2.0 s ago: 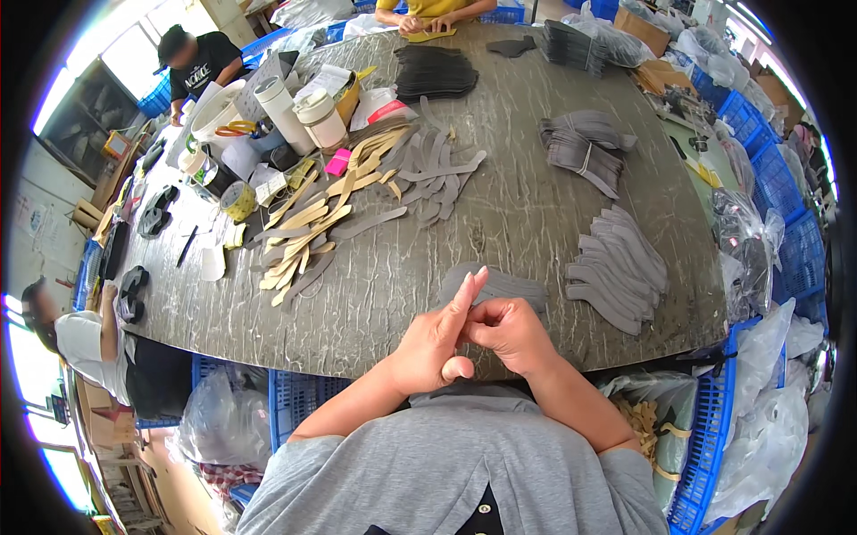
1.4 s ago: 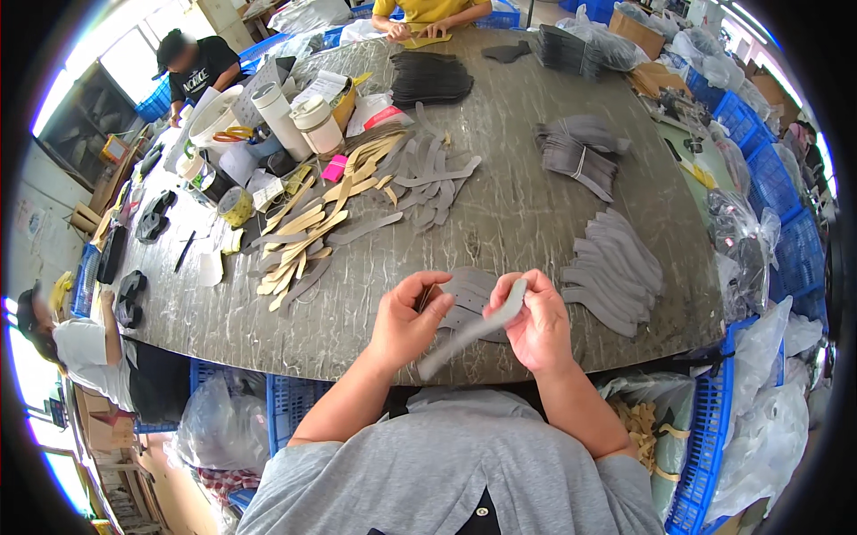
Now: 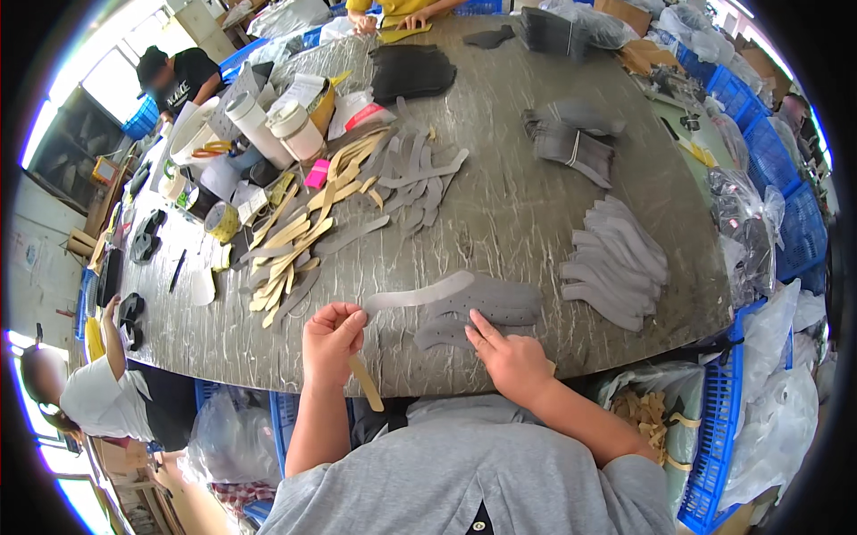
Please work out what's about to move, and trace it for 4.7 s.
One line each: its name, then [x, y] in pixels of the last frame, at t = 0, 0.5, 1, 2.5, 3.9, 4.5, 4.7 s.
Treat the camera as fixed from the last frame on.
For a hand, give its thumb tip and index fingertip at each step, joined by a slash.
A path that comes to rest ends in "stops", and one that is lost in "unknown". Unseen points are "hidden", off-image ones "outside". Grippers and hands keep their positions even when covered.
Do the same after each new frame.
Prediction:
curved grey adhesive strip: [420, 296] [472, 344] [470, 346] [469, 341] [601, 308] stops
curved grey adhesive strip: [366, 383] [385, 404] [383, 407] hidden hidden hidden hidden
tan backing paper strip: [550, 366] [545, 349] [535, 339] hidden [511, 393] [506, 389] [504, 388]
left hand: [360, 312]/[359, 311] [418, 340]/[416, 343] [423, 343]/[419, 343] [426, 341]/[420, 336] [465, 409]/[475, 281] [461, 408]/[468, 279] [472, 416]/[476, 288]
right hand: [481, 356]/[473, 328] [523, 340]/[524, 336] [518, 344]/[524, 340] [498, 364]/[496, 336] [469, 343]/[461, 346] [465, 341]/[459, 342] [465, 343]/[459, 339]

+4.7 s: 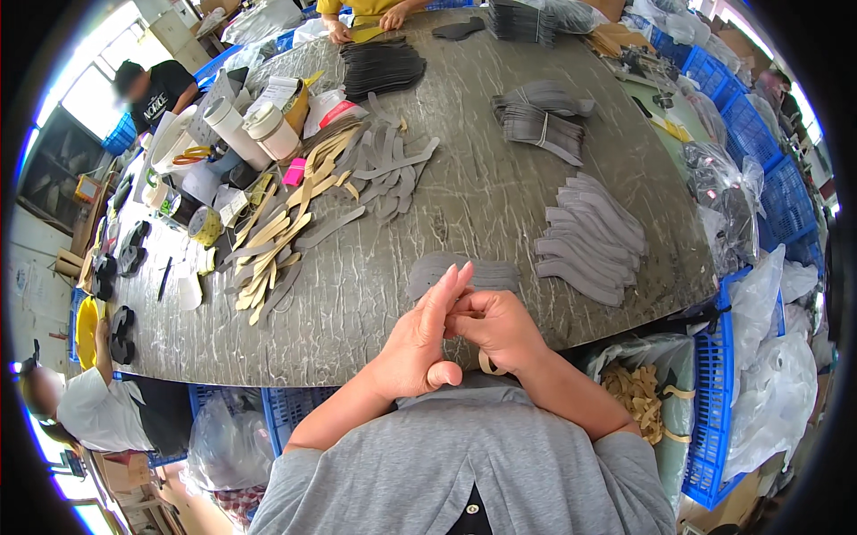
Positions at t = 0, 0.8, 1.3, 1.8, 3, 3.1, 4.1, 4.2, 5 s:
curved grey adhesive strip: hidden hidden [444, 313] [467, 342] [452, 319] [451, 319] [451, 320] [451, 320] [469, 300]
curved grey adhesive strip: hidden hidden hidden hidden [371, 383] [370, 383] [370, 390] [371, 389] [406, 372]
perforated grey shoe panel: [442, 288] [442, 288] [442, 288] [442, 288] [442, 288] [442, 288] [442, 288] [442, 288] [471, 292]
left hand: [454, 388]/[450, 264] [462, 379]/[454, 264] [416, 278]/[423, 263] [452, 313]/[457, 302] [405, 319]/[399, 323] [405, 320]/[399, 323] [405, 321]/[398, 323] [406, 321]/[399, 321] [418, 313]/[416, 295]
right hand: [445, 320]/[439, 317] [446, 319]/[440, 319] [477, 302]/[474, 300] [476, 298]/[469, 300] [491, 317]/[501, 314] [492, 317]/[502, 313] [493, 321]/[502, 312] [493, 322]/[499, 305] [505, 308]/[504, 289]

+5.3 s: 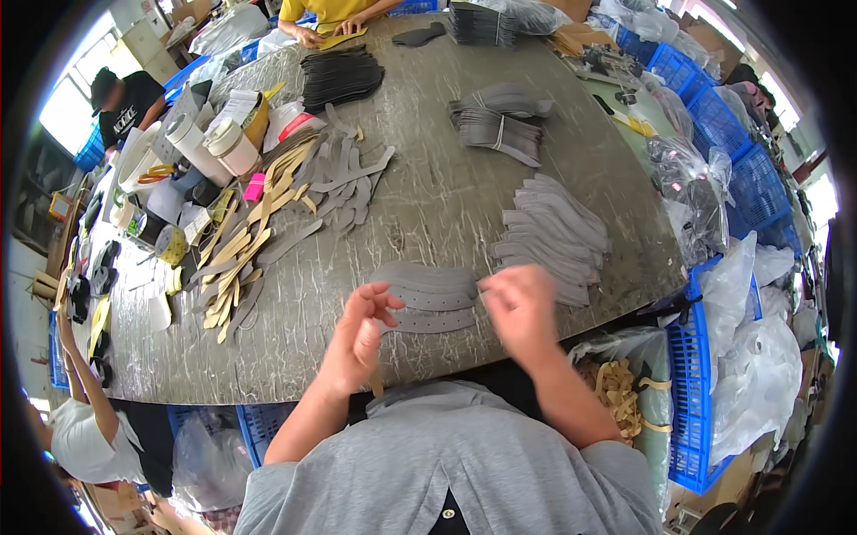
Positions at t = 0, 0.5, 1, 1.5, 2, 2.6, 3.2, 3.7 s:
curved grey adhesive strip: [498, 278] [542, 285] stops
curved grey adhesive strip: [378, 383] [386, 376] [394, 368] [405, 308] [419, 322] stops
tan backing paper strip: hidden hidden hidden [504, 291] [490, 342] [480, 314] [473, 315] hidden
left hand: [381, 324]/[384, 285] [448, 401]/[401, 280] [382, 342]/[414, 275] [361, 326]/[355, 321] [364, 325]/[365, 328] [373, 329]/[367, 330] stops
right hand: [489, 297]/[492, 284] [402, 342]/[398, 339] [411, 331]/[408, 337] [531, 256]/[530, 267] [466, 315]/[473, 307] [463, 319]/[472, 309] [462, 322]/[472, 310] [451, 359]/[442, 341]

